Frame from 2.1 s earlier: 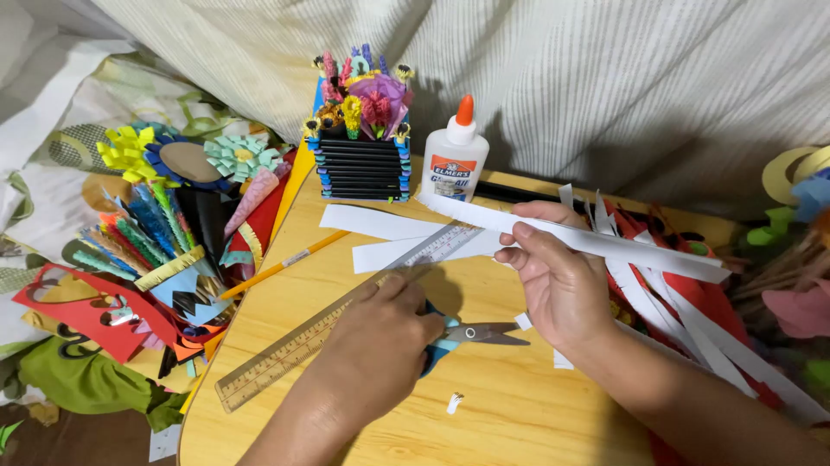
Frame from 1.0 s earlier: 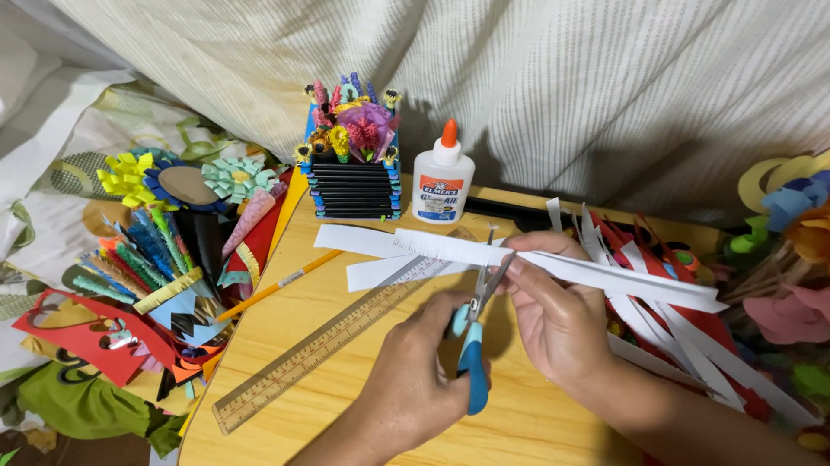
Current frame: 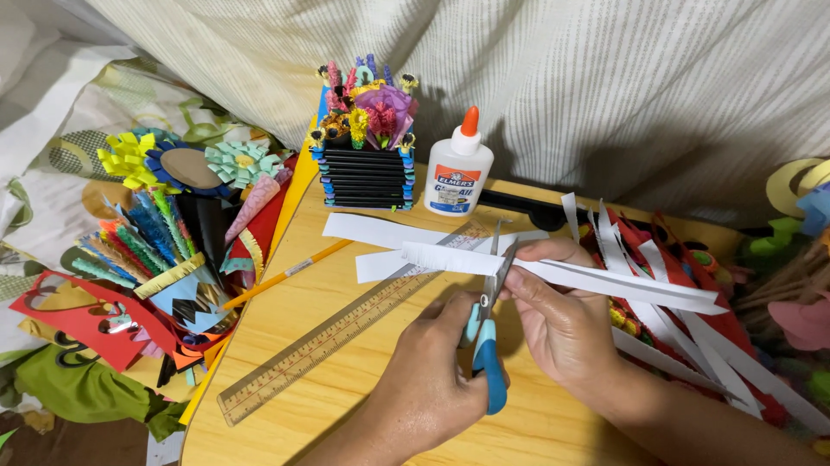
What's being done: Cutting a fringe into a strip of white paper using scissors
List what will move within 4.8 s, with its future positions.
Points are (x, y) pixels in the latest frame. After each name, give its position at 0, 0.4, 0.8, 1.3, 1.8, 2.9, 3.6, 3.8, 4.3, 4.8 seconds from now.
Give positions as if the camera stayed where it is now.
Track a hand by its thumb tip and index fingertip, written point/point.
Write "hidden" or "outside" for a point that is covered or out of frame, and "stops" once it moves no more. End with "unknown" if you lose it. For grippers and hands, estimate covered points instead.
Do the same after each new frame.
left hand: (480, 369)/(493, 313) (482, 367)/(493, 320) (477, 367)/(492, 328) (482, 374)/(476, 340) (482, 376)/(493, 325) (478, 376)/(481, 341) (484, 375)/(485, 341) (472, 372)/(478, 335) (482, 371)/(485, 323) (487, 379)/(483, 333)

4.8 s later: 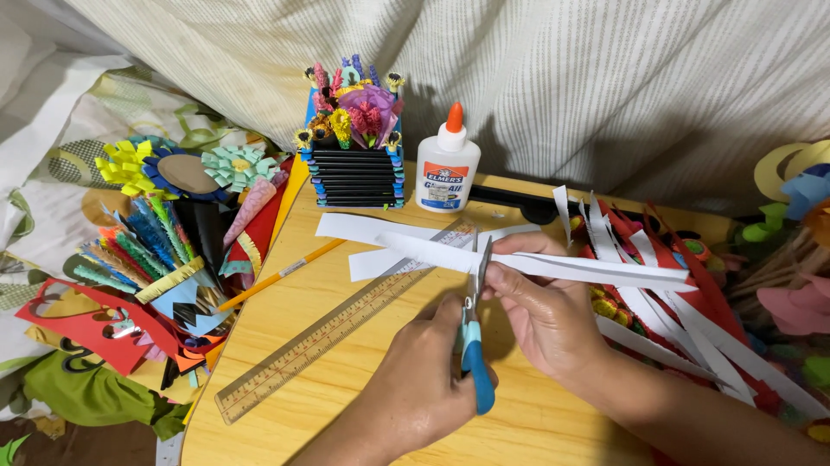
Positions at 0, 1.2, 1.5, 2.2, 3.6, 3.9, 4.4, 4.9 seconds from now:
left hand: (478, 373)/(474, 327) (469, 369)/(479, 316) (477, 369)/(478, 324) (477, 370)/(478, 330) (473, 365)/(471, 343) (475, 372)/(482, 324) (475, 368)/(475, 342) (470, 367)/(471, 338)

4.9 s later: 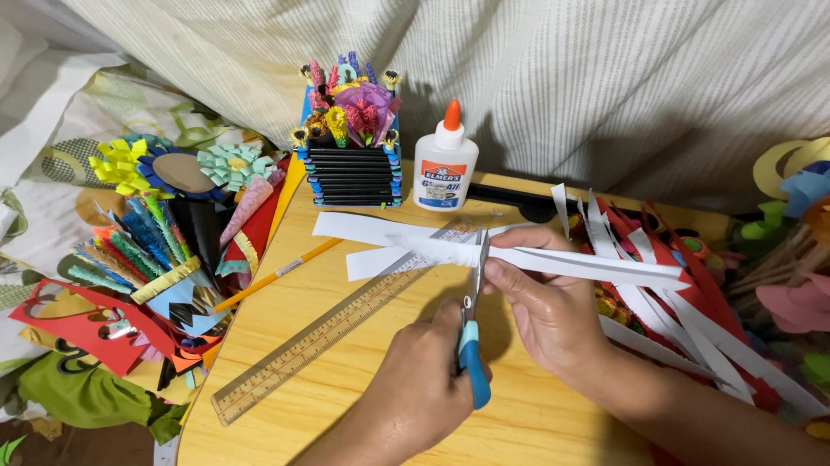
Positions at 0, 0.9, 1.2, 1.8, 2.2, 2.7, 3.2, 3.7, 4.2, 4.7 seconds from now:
left hand: (469, 366)/(470, 336) (468, 363)/(467, 341) (472, 371)/(478, 330) (466, 362)/(468, 345) (467, 366)/(467, 344) (474, 370)/(476, 328) (475, 370)/(482, 320) (482, 370)/(482, 321) (479, 374)/(488, 313) (478, 371)/(475, 335)

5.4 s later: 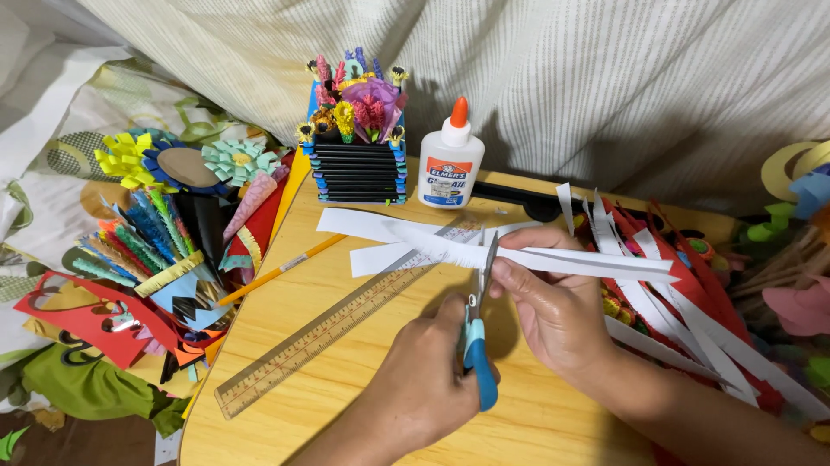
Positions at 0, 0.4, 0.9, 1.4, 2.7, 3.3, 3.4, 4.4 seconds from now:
left hand: (476, 365)/(481, 323) (472, 365)/(474, 335) (486, 373)/(487, 323) (487, 369)/(491, 316) (473, 364)/(482, 341) (490, 369)/(488, 309) (492, 371)/(493, 311) (475, 360)/(484, 339)

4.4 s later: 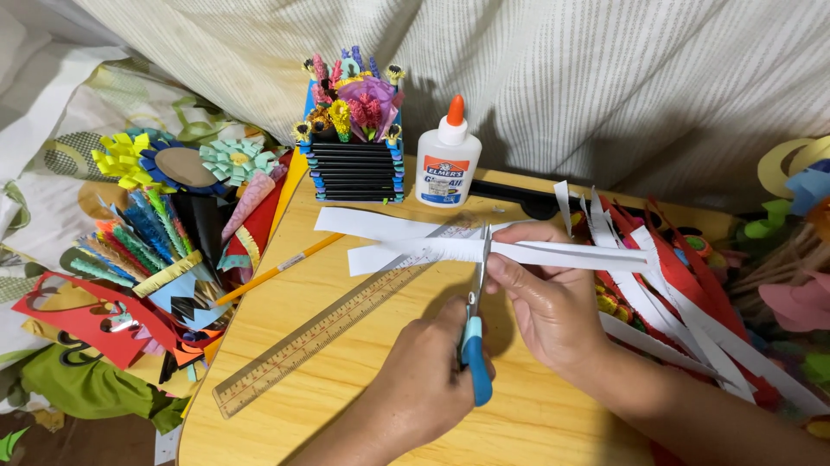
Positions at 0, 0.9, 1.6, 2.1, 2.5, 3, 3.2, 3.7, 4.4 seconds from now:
blue-handled scissors: (472, 306) (471, 306) (473, 309) (449, 303) (463, 339) (463, 355) stops
folded white paper strip with fringe: (511, 252) (511, 253) (506, 254) (550, 216) (518, 229) (502, 246) (505, 246) (498, 254) (500, 254)
left hand: (472, 358)/(482, 337) (472, 358)/(471, 341) (486, 366)/(487, 343) (415, 346)/(412, 285) (409, 362)/(430, 342) (417, 381)/(413, 359) (442, 395)/(431, 386) (443, 286)/(434, 303) (442, 289)/(437, 307)
right hand: (492, 264)/(501, 242) (493, 266)/(502, 244) (492, 268)/(500, 245) (535, 214)/(543, 206) (510, 231)/(514, 224) (487, 252)/(488, 240) (487, 255)/(485, 244) (467, 281)/(459, 271) (451, 301)/(442, 268)

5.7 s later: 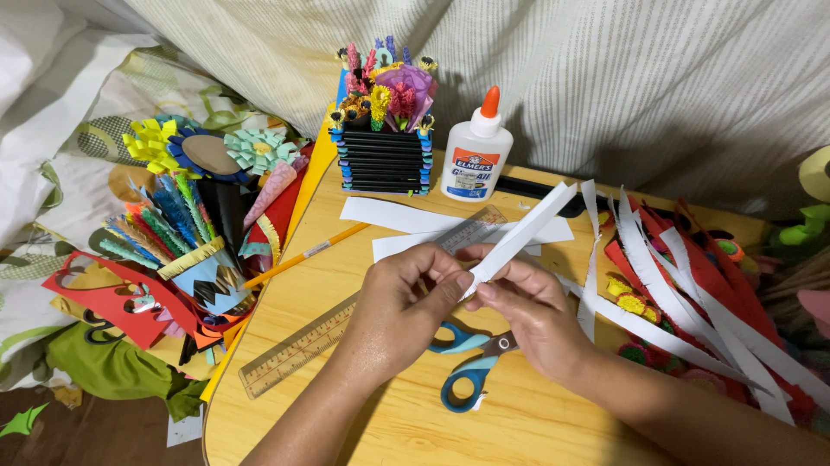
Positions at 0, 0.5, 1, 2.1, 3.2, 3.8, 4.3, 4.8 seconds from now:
folded white paper strip with fringe: (514, 243) (516, 246) (514, 241) (518, 241) (515, 242) (504, 261) (516, 264) (520, 271)
left hand: (471, 277)/(466, 295) (475, 279)/(470, 298) (460, 279)/(461, 289) (462, 282)/(461, 291) (459, 281)/(459, 293) (460, 283)/(460, 292) (456, 293)/(461, 302) (438, 277)/(430, 268)
right hand: (484, 288)/(469, 276) (487, 288)/(470, 256) (482, 290)/(472, 279) (492, 278)/(472, 266) (496, 281)/(475, 270) (483, 299)/(467, 270) (498, 278)/(478, 253) (507, 239)/(499, 237)

